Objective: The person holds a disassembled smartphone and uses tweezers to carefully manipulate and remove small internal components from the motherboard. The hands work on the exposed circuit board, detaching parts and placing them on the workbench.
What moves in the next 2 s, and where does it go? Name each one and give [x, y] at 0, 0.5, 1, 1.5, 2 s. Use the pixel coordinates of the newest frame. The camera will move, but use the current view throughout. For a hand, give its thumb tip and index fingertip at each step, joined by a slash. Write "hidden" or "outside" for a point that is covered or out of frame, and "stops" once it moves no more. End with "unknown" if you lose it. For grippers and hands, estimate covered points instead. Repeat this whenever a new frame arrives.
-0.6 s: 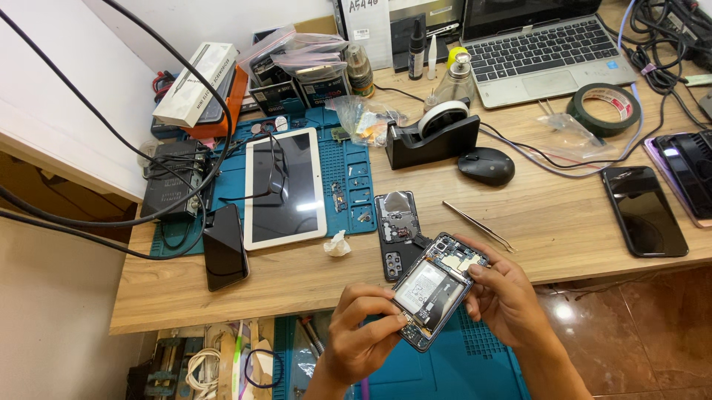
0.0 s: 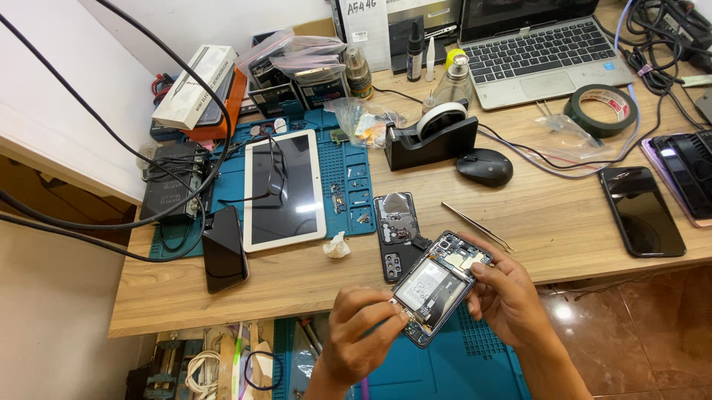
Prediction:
opened smartphone with exposed battery and circuit board: [439, 288] [444, 268] [420, 272] [423, 271] [426, 274]
left hand: [411, 325]/[404, 318] [378, 299]/[378, 262] [373, 295]/[384, 271] [382, 297]/[385, 273] [384, 305]/[384, 275]
right hand: [473, 266]/[459, 237] [487, 269]/[492, 225] [459, 275]/[465, 233] [461, 280]/[473, 235] [466, 281]/[481, 237]

